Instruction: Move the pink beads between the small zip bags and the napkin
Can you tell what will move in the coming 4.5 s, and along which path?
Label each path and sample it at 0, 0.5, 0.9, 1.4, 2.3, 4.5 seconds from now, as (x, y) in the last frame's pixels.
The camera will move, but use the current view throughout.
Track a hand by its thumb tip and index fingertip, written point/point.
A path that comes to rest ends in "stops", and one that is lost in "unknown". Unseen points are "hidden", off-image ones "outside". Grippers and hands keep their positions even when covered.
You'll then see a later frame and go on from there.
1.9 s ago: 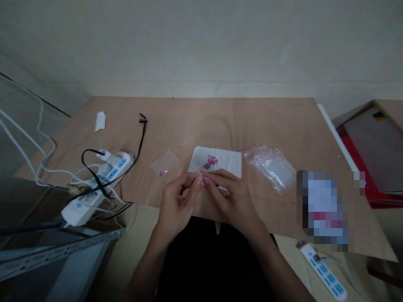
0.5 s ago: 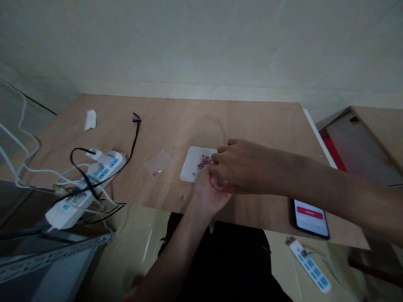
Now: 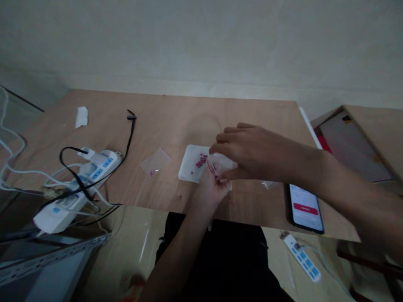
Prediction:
small clear zip bag: (220, 166) (268, 170) (268, 170) (268, 170) (268, 170) hidden
small clear zip bag: (156, 163) (156, 163) (156, 163) (161, 159) (184, 157) (217, 163)
few pink beads: (153, 172) (153, 172) (153, 172) (161, 171) (179, 167) (215, 165)
right hand: (217, 173)/(221, 161) (251, 187)/(272, 166) (242, 207)/(246, 197) (211, 166)/(208, 166) (218, 173)/(211, 169) (204, 161)/(213, 156)

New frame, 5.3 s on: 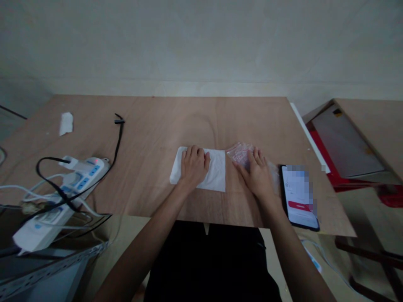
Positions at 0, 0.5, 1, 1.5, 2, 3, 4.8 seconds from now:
stack of clear zip bags: (252, 161) (258, 145) (135, 153) (135, 158) (134, 162) (126, 160) (126, 160)
left hand: (208, 154)/(204, 157) (199, 154)/(197, 153) (136, 164)/(134, 170) (131, 151)/(112, 154) (130, 147)/(109, 144) (201, 203)/(197, 168) unknown
right hand: (235, 164)/(248, 150) (254, 146)/(251, 146) unknown

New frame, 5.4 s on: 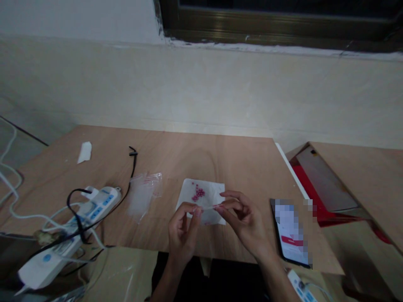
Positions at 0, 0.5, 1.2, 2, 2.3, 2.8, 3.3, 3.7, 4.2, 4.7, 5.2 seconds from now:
small clear zip bag: (208, 215) (209, 218) (238, 212) (241, 202) (238, 202) (242, 202) stops
small clear zip bag: hidden hidden hidden hidden (138, 192) (182, 199) (194, 209) (197, 219) (184, 221) (185, 219) (190, 215)
few pink beads: hidden hidden (241, 228) hidden hidden (244, 215) stops
left hand: (198, 209)/(200, 214) (210, 210)/(209, 211) (167, 191)/(165, 189) (143, 178)/(132, 181) (136, 179)/(131, 182) (182, 203)/(187, 190) (197, 218)/(189, 197) (200, 225)/(200, 207) (194, 218)/(189, 212) (192, 215)/(189, 209) (197, 213)/(194, 204)
right hand: (216, 207)/(219, 196) (208, 210)/(207, 214) (240, 196)/(240, 194) (238, 192)/(240, 185) (232, 195)/(232, 188) (191, 195)/(192, 191) (196, 205)/(197, 205) (202, 220)/(194, 220) (208, 196)/(203, 192) (205, 192)/(199, 194) (193, 208)/(187, 208)

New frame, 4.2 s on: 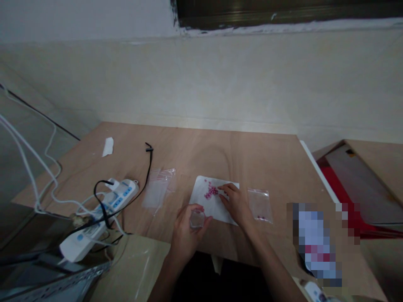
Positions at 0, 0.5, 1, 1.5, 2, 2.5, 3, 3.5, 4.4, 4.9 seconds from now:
small clear zip bag: (197, 219) (198, 216) (203, 213) (195, 212) (217, 210) (220, 211) (218, 211) (226, 216) (256, 211) (261, 211)
small clear zip bag: hidden hidden hidden hidden hidden hidden hidden hidden (159, 186) (199, 201)
left hand: (207, 216)/(202, 210) (205, 213)/(202, 207) (210, 211)/(207, 202) (202, 208)/(197, 203) (226, 216)/(219, 200) (212, 205)/(212, 206) (215, 202)/(213, 205) (222, 208)/(223, 213) (160, 174)/(155, 175) (185, 193)/(191, 200)
right hand: (221, 194)/(216, 190) (219, 190)/(213, 191) (207, 206)/(200, 205) (215, 186)/(211, 188) (219, 218)/(216, 218) (229, 207)/(229, 190) (221, 205)/(221, 207) (230, 210)/(222, 215) (260, 190)/(262, 185) (219, 194)/(214, 191)

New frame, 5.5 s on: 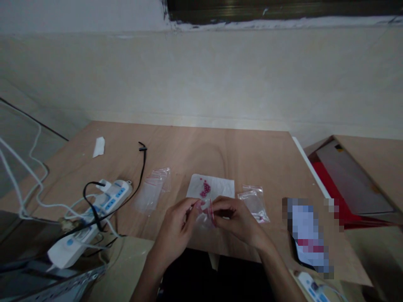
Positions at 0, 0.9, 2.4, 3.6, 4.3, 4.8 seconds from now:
small clear zip bag: (205, 216) (184, 216) (206, 210) (220, 220) (252, 205) (253, 204)
small clear zip bag: hidden hidden hidden hidden (151, 186) (168, 198)
left hand: (199, 206)/(205, 205) (191, 214)/(190, 208) (201, 208)/(199, 203) (210, 210)/(216, 219) (157, 183)/(146, 183) (183, 199)/(168, 188)
right hand: (209, 216)/(205, 215) (207, 187)/(202, 189) (211, 208)/(213, 205) (229, 210)/(225, 213) (260, 189)/(262, 184) (221, 191)/(216, 189)

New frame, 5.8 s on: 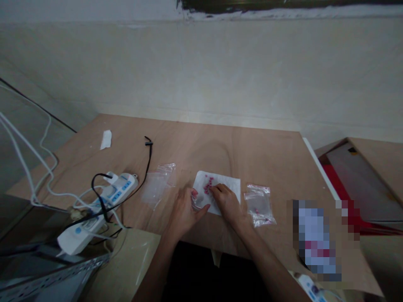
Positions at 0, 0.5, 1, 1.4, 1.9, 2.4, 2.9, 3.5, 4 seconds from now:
small clear zip bag: (198, 202) (199, 205) (200, 199) (202, 199) (216, 200) (222, 201) (221, 203) (224, 208) (246, 201)
few pink beads: (209, 190) hidden hidden hidden (215, 203) (225, 206) (226, 213) hidden hidden
left hand: (206, 205)/(197, 196) (204, 207)/(201, 197) (207, 198)/(198, 194) (208, 201)/(201, 192) (212, 195)/(211, 192) (222, 191)/(222, 193) (221, 192)/(222, 193) (223, 198)/(227, 200) (169, 180)/(165, 178)
right hand: (215, 193)/(207, 192) (197, 206)/(189, 206) (216, 186)/(212, 187) (201, 201)/(196, 202) (219, 193)/(218, 192) (222, 192)/(221, 191) (225, 192)/(222, 194) (226, 198)/(222, 201) (248, 187)/(248, 181)

